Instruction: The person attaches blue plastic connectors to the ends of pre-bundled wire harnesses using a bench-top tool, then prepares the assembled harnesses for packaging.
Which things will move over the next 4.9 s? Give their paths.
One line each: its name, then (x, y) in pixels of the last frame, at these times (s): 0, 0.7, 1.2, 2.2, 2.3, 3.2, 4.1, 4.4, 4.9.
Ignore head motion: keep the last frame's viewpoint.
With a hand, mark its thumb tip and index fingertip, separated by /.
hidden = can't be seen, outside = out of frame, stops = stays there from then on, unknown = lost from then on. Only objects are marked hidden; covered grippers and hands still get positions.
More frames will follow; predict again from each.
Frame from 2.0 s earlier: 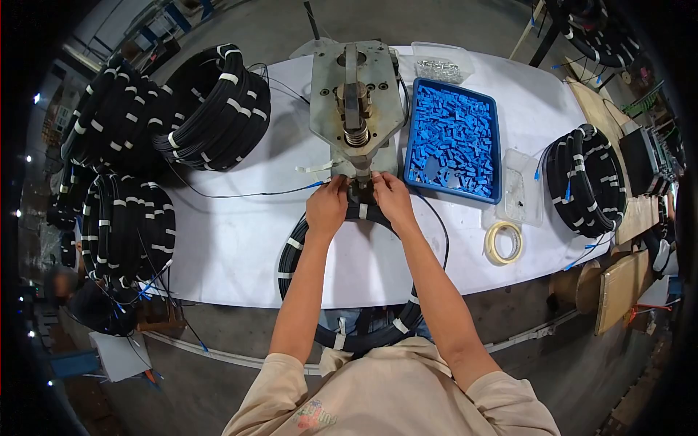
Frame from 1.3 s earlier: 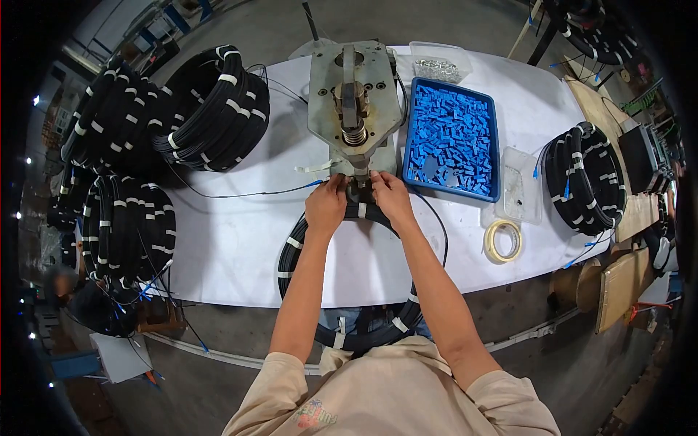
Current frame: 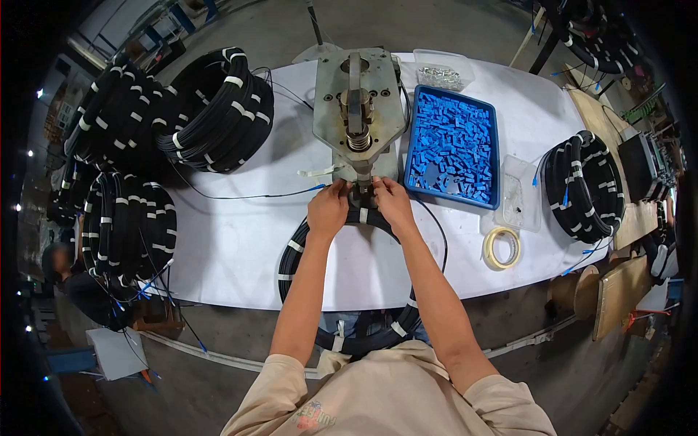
black cable coil with white tape bands: (352, 282) (352, 282) (352, 281) (353, 281) (353, 281) (385, 281) (400, 261) (403, 261) (397, 268)
left hand: (347, 185)/(342, 188) (345, 186)/(342, 187) (344, 189)/(343, 187) (348, 186)/(343, 188) (348, 189)/(343, 193) (415, 212)/(409, 209) (428, 200)/(427, 192) (430, 199)/(430, 189) (430, 194)/(428, 189)
right hand: (375, 178)/(371, 189) (376, 179)/(372, 190) (375, 178)/(372, 189) (375, 179)/(373, 192) (376, 181)/(374, 194) (432, 206)/(427, 220) (448, 190)/(449, 196) (448, 175)/(452, 169) (446, 171)/(448, 165)

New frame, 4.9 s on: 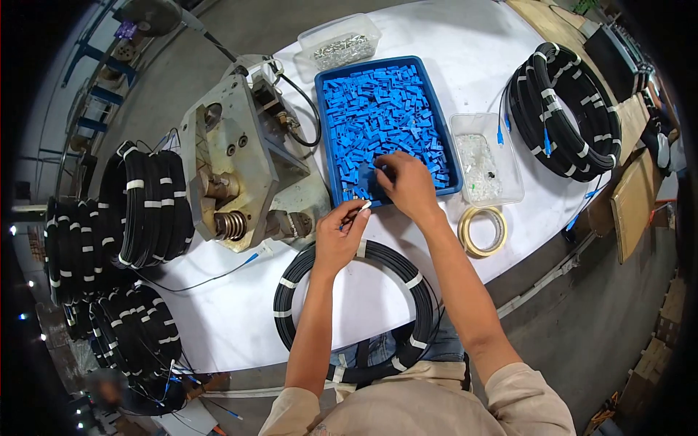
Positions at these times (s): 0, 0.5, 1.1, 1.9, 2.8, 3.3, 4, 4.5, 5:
small blue plastic connector: hidden (371, 211) (370, 213) (375, 225) (373, 220) (365, 219) (366, 216) (360, 216) (361, 220)
left hand: (366, 213)/(363, 204) (350, 214)/(358, 211) (354, 222)/(358, 217) (355, 229)/(358, 219) (356, 227)/(359, 217) (355, 226)/(356, 216) (353, 228)/(351, 219) (349, 225)/(347, 220) (349, 226)/(347, 225)
right hand: (378, 173)/(379, 163) (374, 217)/(373, 205) (372, 222)/(372, 208) (376, 228)/(378, 216) (371, 224)/(372, 212) (362, 225)/(366, 210) (365, 222)/(365, 213) (357, 223)/(361, 212) (357, 225)/(359, 218)

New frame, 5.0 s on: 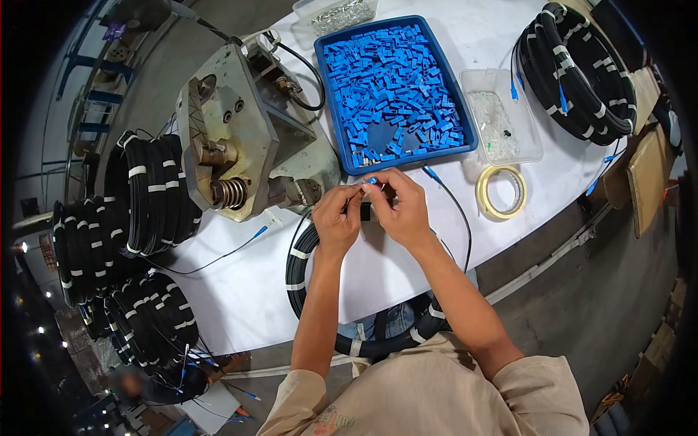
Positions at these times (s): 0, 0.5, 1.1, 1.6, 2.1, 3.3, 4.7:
right hand: (368, 186)/(370, 180) (369, 186)/(370, 184) (367, 187)/(369, 186) (364, 189)/(368, 186) (365, 188)/(369, 185) (378, 179)/(374, 176) (378, 179)/(383, 162)

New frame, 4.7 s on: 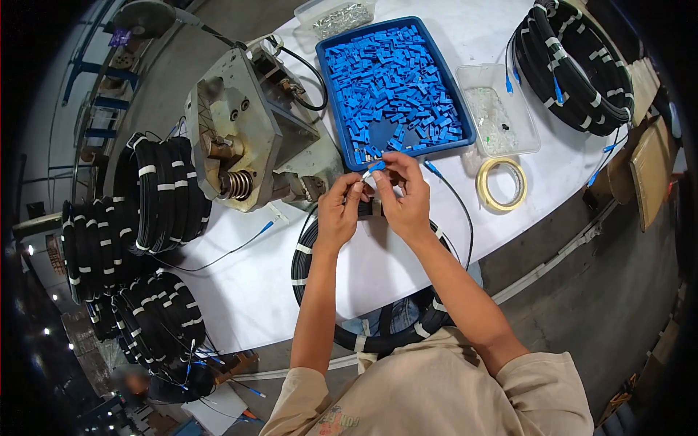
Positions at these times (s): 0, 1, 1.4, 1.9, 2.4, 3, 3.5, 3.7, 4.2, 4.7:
small blue plastic connector: (376, 167) (360, 189) (360, 184) (362, 181) stops
right hand: (378, 173)/(383, 156) (359, 196)/(362, 182) (362, 189)/(364, 182) (362, 185)/(364, 183) (364, 186)/(369, 186) (363, 187)/(363, 187) (370, 182)/(364, 180) stops

